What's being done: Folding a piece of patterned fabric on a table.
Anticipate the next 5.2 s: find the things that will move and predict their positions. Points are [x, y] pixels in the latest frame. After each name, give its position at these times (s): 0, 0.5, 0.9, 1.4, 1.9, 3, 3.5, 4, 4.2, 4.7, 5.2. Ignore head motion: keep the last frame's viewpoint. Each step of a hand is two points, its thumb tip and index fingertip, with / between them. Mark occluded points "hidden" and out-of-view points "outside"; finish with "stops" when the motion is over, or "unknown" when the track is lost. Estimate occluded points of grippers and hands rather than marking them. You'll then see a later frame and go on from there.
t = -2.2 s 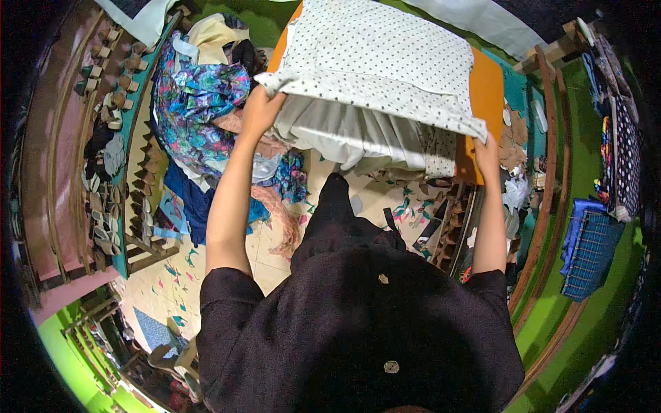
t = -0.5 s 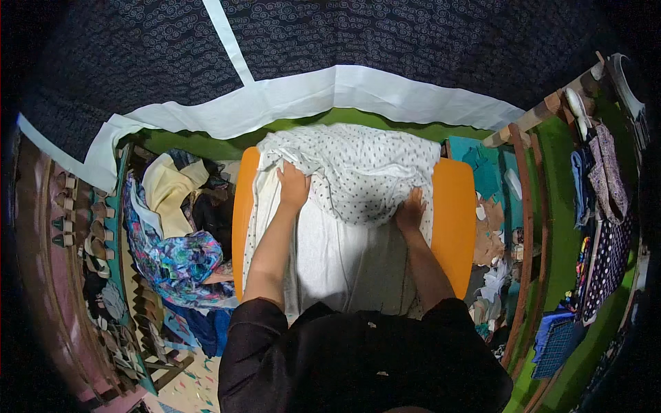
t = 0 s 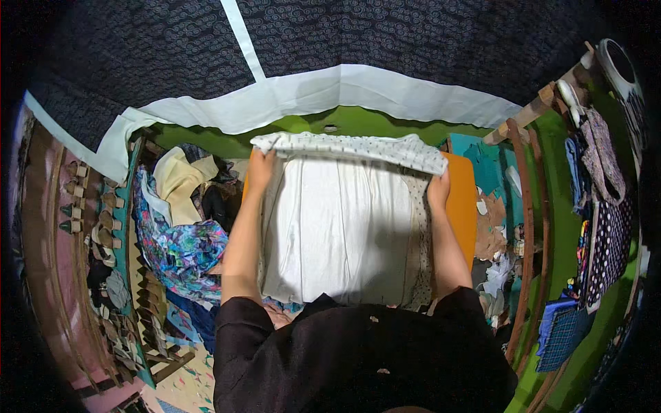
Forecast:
white dotted fabric: [346, 212] [355, 243] [352, 233] [357, 251] [350, 231] [348, 252] [378, 103] [375, 85] [383, 86] [391, 62] [404, 110]
left hand: [273, 155]/[271, 148] [205, 194]/[210, 167] [264, 271]/[268, 266] [255, 303]/[258, 296] [271, 289]/[265, 285] [245, 270]/[249, 264] [202, 17]/[225, 17] [222, 15]/[241, 18] [231, 10]/[246, 11] outside [228, 12]/[245, 21]
right hand: [436, 172]/[440, 159] [497, 187]/[500, 166] [436, 276]/[429, 275] [443, 302]/[444, 296] [415, 289]/[421, 291] [445, 263]/[447, 251] [523, 70]/[514, 66] [517, 62]/[509, 62] [522, 76]/[518, 78] [547, 62]/[539, 56] [554, 118]/[546, 118]

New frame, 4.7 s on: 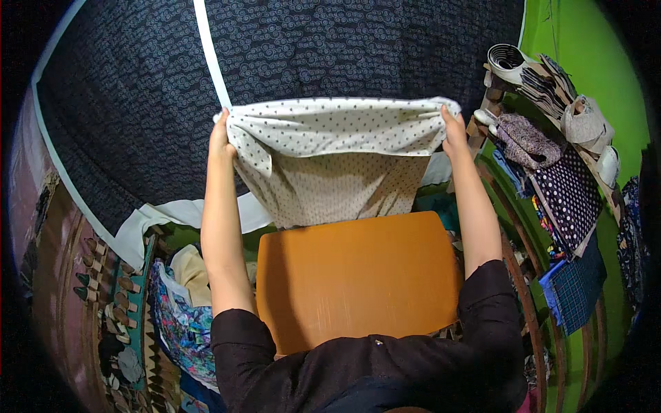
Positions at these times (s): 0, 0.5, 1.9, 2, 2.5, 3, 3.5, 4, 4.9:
white dotted fabric: [341, 157] [356, 185] [354, 292] [355, 289] [346, 281] [350, 279] [345, 281] [344, 283] [350, 290]
left hand: [227, 108]/[239, 109] [238, 137]/[249, 143] [287, 273]/[283, 273] [286, 258]/[281, 261] [264, 261]/[260, 264] [280, 235]/[271, 240] [271, 260]/[262, 270] [257, 305]/[256, 308] [287, 330]/[280, 334]
right hand: [443, 107]/[439, 106] [466, 142]/[463, 146] [418, 281]/[428, 271] [414, 275]/[423, 266] [409, 274]/[418, 264] [406, 261]/[416, 251] [406, 263]/[419, 251] [420, 289]/[433, 279] [438, 319]/[443, 318]

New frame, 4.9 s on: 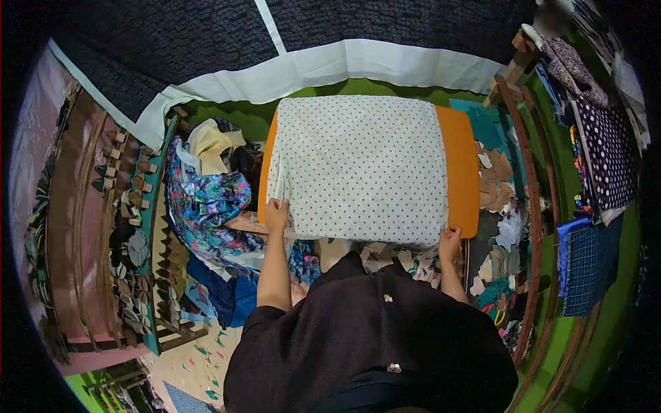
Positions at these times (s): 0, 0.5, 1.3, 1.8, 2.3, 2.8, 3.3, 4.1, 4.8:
left hand: [287, 202]/[279, 206] [268, 205]/[263, 209] [287, 202]/[278, 202] [274, 202]/[275, 205] [284, 202]/[276, 202] [267, 200]/[270, 202] [269, 212]/[270, 212] [268, 213]/[265, 217] [273, 183]/[270, 188]
right hand: [443, 230]/[448, 232] [452, 233]/[454, 233] [450, 234]/[450, 233] [438, 227]/[444, 226] [432, 235]/[434, 241] [444, 231]/[439, 231] [433, 228]/[431, 224] [440, 228]/[450, 228] [431, 188]/[450, 182]

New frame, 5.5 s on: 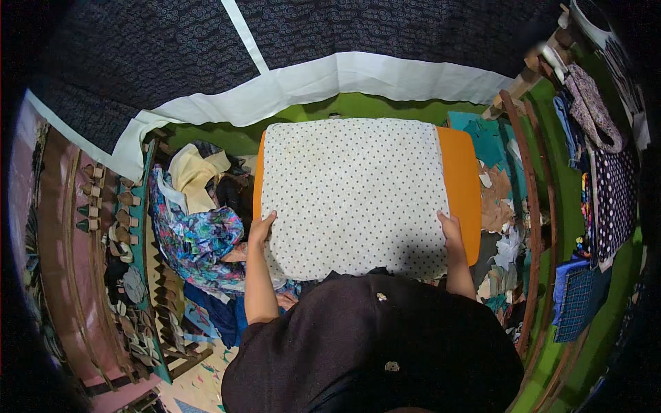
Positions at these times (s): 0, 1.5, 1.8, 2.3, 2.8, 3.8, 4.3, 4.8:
white dotted fabric: [353, 196] [364, 81] [389, 103] [366, 206] [365, 211] [358, 192] [352, 196] [353, 201]
left hand: [276, 215]/[275, 217] [178, 24]/[187, 20] [176, 109]/[186, 94] [271, 281]/[275, 273] [276, 225]/[263, 217] [288, 126]/[283, 135] [274, 124]/[273, 133] [262, 149]/[258, 146]
right hand: [441, 211]/[448, 202] [522, 31]/[517, 29] [546, 133]/[542, 121] [457, 265]/[454, 256] [454, 235]/[467, 225] [444, 116]/[448, 116] [447, 135]/[451, 133] [441, 148]/[448, 136]

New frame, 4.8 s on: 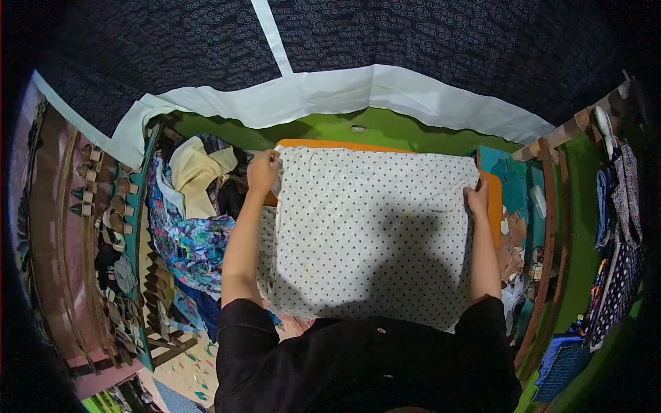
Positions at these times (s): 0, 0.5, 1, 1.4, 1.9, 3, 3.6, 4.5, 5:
white dotted fabric: [370, 234] [371, 237] [371, 230] [373, 231] [375, 234] [372, 236] [377, 244] [389, 244] [384, 251]
left hand: [279, 160]/[275, 155] [278, 137]/[272, 134] [266, 135]/[267, 143] [265, 164]/[261, 171] [286, 239]/[278, 244] [301, 236]/[278, 231] [273, 219]/[283, 213] [285, 261]/[289, 260] [279, 262]/[269, 249]
right hand: [470, 189]/[480, 177] [472, 204]/[478, 200] [482, 169]/[487, 172] [469, 183]/[481, 181] [469, 252]/[471, 257] [451, 256]/[476, 253] [478, 256]/[473, 244] [456, 308]/[472, 288] [469, 301]/[480, 297]

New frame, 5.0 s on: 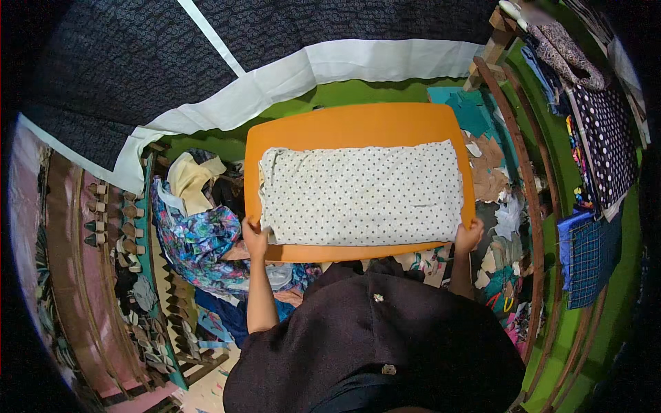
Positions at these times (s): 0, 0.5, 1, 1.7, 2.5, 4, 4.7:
white dotted fabric: [360, 195] [362, 194] [365, 194] [342, 193] [314, 195] [481, 252] [597, 288]
left hand: [268, 226]/[258, 217] [297, 162]/[290, 148] [365, 199]/[363, 177] [323, 182]/[351, 182] [279, 196]/[276, 184] [457, 248]/[463, 220] [612, 250]/[601, 224]
right hand: [464, 227]/[475, 221] [392, 191]/[395, 173] [455, 231]/[457, 233] [380, 235]/[378, 210] [364, 239]/[372, 214] [495, 291]/[491, 273] [613, 304]/[608, 295]

